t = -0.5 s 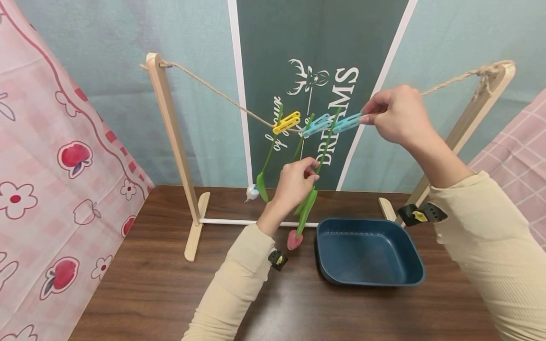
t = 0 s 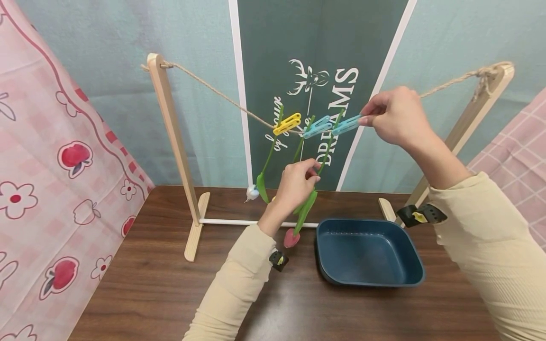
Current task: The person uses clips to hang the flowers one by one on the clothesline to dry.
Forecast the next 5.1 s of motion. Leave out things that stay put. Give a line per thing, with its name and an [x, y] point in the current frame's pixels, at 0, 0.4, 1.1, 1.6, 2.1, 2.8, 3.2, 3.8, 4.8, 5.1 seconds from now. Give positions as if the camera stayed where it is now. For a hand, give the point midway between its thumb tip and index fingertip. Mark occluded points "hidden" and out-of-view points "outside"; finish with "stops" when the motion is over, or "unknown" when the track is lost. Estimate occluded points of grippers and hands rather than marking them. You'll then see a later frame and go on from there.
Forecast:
pink tulip with green stem: [313, 185] [312, 184] [312, 183] [314, 183] [314, 183] [315, 181] [316, 180] [321, 172] stops
right hand: [369, 117] [368, 115] [370, 116] [371, 117] [370, 118] [367, 115] [367, 116] [368, 114] [371, 128] [371, 135]

